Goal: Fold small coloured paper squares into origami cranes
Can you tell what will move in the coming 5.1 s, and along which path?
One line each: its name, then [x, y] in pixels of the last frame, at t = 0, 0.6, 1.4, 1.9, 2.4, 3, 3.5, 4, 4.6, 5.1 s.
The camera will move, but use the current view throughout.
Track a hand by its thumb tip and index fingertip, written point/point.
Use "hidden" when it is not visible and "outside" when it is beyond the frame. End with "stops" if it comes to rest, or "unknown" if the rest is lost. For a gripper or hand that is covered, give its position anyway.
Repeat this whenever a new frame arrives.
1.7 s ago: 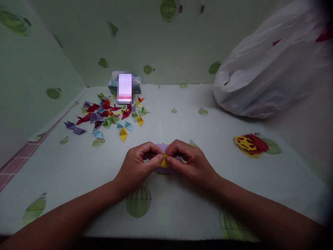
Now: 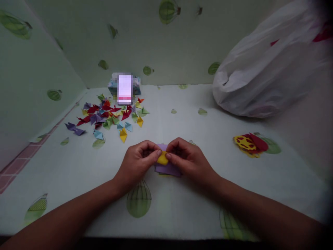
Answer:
yellow origami paper: [163, 159] [163, 162] [164, 163] [165, 153] [164, 152] [167, 158] [166, 154] [162, 149] [164, 149] [161, 155]
left hand: [163, 151]/[160, 154] [165, 153]/[162, 156] [165, 155]/[162, 157] [166, 156]/[161, 161] [166, 156]/[163, 156] [170, 162]/[162, 168] [168, 159]/[164, 167] [164, 153]/[159, 158] [163, 152]/[159, 156] [165, 153]/[159, 160]
right hand: [166, 155]/[168, 155] [162, 156]/[168, 165] [162, 160]/[170, 167] [166, 155]/[169, 161] [167, 151]/[171, 161] [169, 152]/[175, 162] [165, 152]/[173, 161] [163, 155]/[172, 164] [161, 156]/[167, 162] [160, 158]/[166, 169]

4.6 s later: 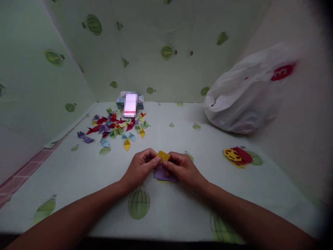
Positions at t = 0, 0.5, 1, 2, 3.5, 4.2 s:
yellow origami paper: [163, 156] [161, 161] [162, 163] [161, 157] outside outside
left hand: [163, 158]/[159, 162] [164, 159]/[159, 165] [161, 157]/[159, 169] [162, 158]/[158, 162] unknown

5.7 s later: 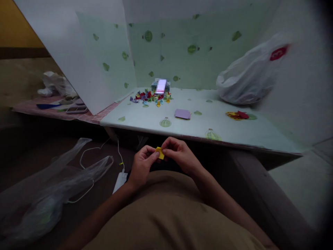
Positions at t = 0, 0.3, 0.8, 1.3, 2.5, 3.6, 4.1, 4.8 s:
yellow origami paper: [160, 153] [157, 155] [157, 158] [157, 160] [153, 158] [155, 161] stops
left hand: [161, 152]/[158, 153] [157, 153]/[155, 155] [156, 155]/[155, 158] [157, 155]/[156, 158] [153, 155]/[151, 155] [153, 157]/[152, 156] stops
right hand: [162, 151]/[164, 150] [158, 153]/[161, 152] [157, 154]/[160, 154] [156, 154]/[157, 156] [156, 156]/[156, 156] [157, 157]/[158, 155] [159, 157]/[159, 157] [161, 157]/[160, 158]

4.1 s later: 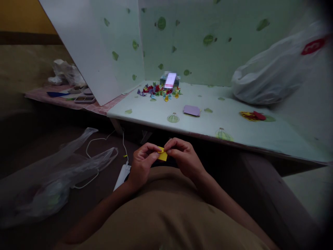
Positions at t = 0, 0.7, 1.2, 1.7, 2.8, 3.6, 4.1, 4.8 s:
right hand: [167, 152]/[166, 152] [168, 152]/[167, 153] [166, 145]/[166, 150] [165, 146]/[168, 153] [164, 151]/[167, 156] [164, 151]/[168, 157] [162, 151]/[166, 158] [161, 152]/[166, 159]

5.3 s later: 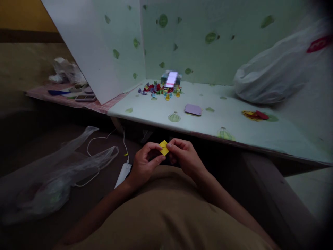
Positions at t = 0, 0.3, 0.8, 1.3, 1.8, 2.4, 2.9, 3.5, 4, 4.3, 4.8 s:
left hand: [166, 157]/[161, 151] [163, 155]/[161, 150] [163, 155]/[161, 149] [163, 153]/[160, 150] [162, 153]/[161, 150] [161, 153]/[160, 150] [160, 151]/[159, 152] [162, 152]/[162, 152] [160, 151]/[159, 153] [160, 150]/[156, 153] [157, 148]/[154, 150]

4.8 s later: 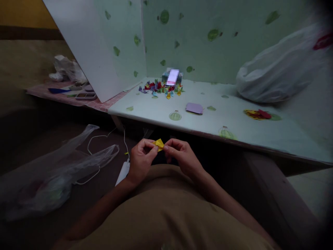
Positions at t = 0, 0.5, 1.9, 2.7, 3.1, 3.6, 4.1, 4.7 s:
yellow origami paper: [159, 145] [160, 146] [160, 151] [160, 153] stops

